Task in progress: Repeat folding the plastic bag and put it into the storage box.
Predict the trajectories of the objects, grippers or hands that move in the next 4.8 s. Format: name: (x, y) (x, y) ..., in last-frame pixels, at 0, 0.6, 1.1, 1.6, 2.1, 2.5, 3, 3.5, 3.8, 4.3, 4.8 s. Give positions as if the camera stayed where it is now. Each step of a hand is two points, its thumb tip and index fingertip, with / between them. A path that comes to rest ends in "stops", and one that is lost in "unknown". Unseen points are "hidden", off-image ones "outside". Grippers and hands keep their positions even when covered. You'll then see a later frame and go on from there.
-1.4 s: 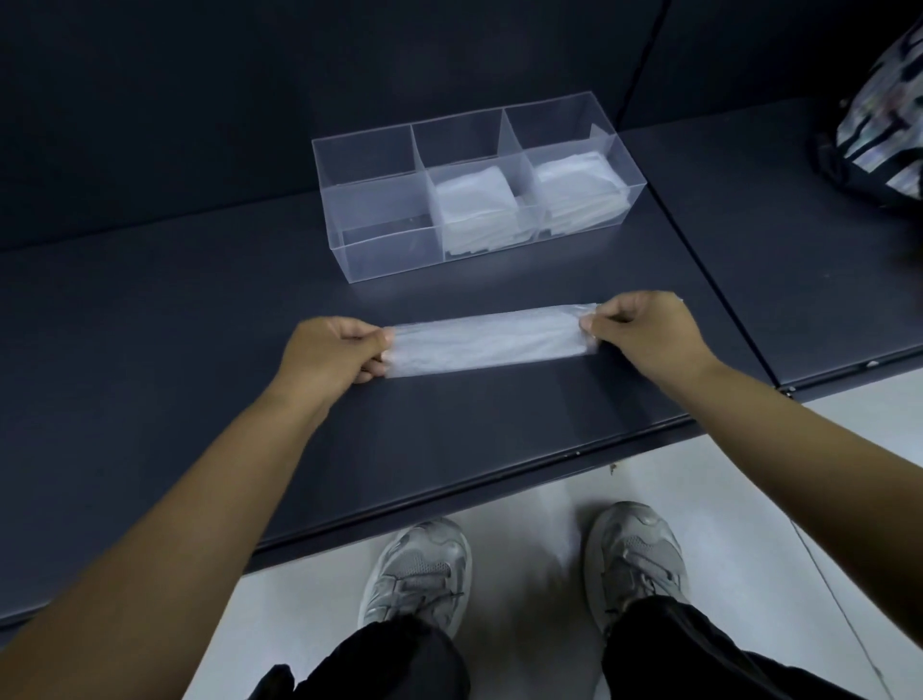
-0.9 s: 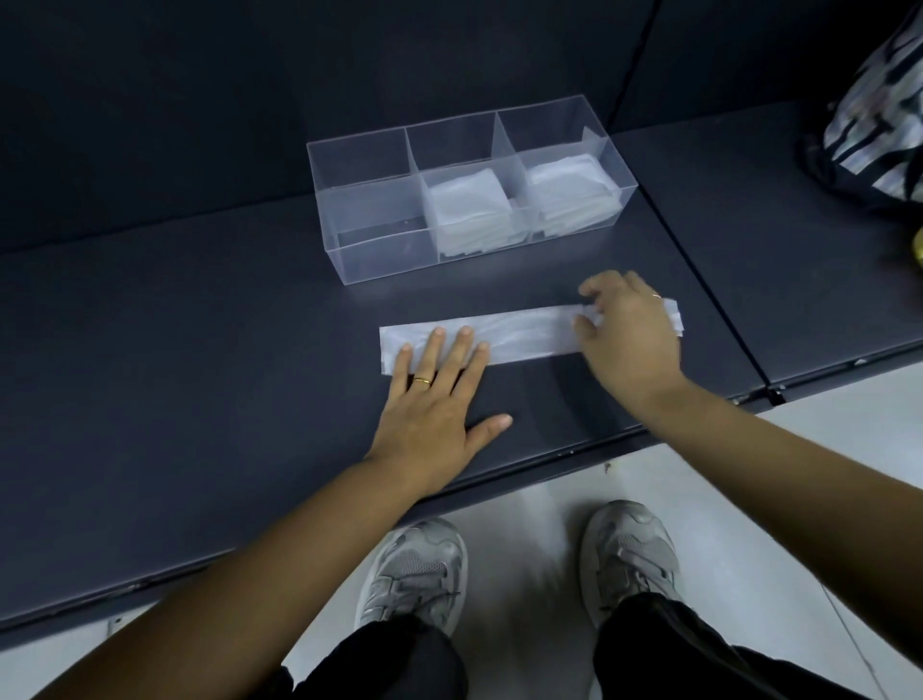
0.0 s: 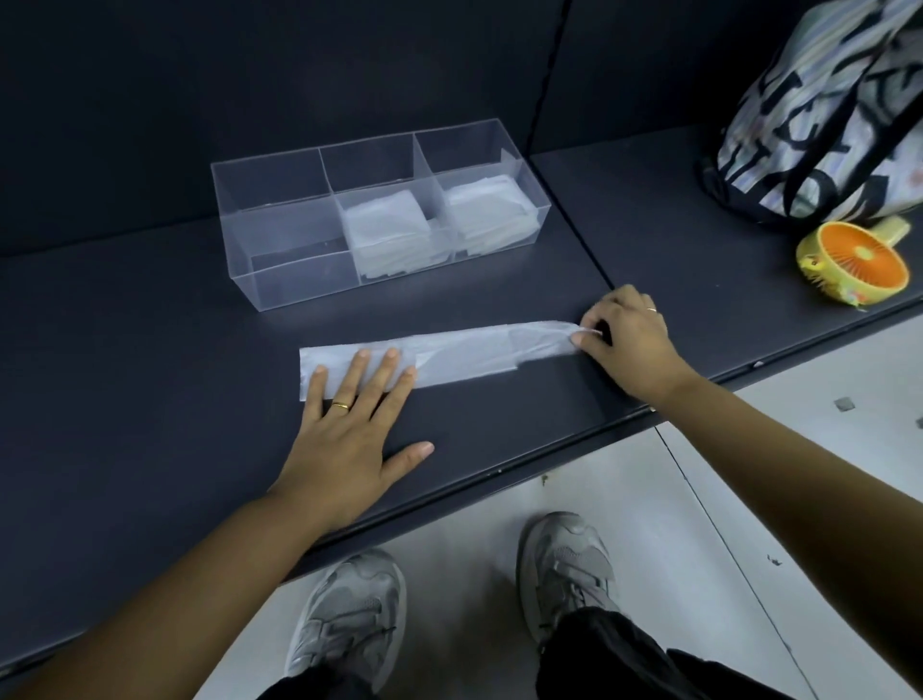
white translucent plastic bag: (450, 357) (462, 425) (433, 390) (428, 393) (416, 379) (427, 401) (418, 399) (427, 395) (424, 393) (422, 379) (481, 193)
left hand: (425, 437)/(406, 360) (578, 501)/(554, 387) (447, 349)/(476, 350) (352, 308)/(359, 296) (444, 447)/(453, 406) (409, 393)/(427, 415) (385, 374)/(383, 348) (442, 424)/(406, 341) (445, 415)/(388, 345) (444, 391)/(388, 298) (379, 238)/(380, 232)
right hand: (574, 333)/(581, 331) (556, 492)/(541, 468) (475, 419)/(473, 414) (475, 417)/(484, 411) (470, 401)/(478, 391) (466, 434)/(447, 399) (443, 403)/(443, 398) (443, 407)/(461, 384) (441, 395)/(455, 401) (430, 373)/(418, 322) (499, 179)/(510, 195)

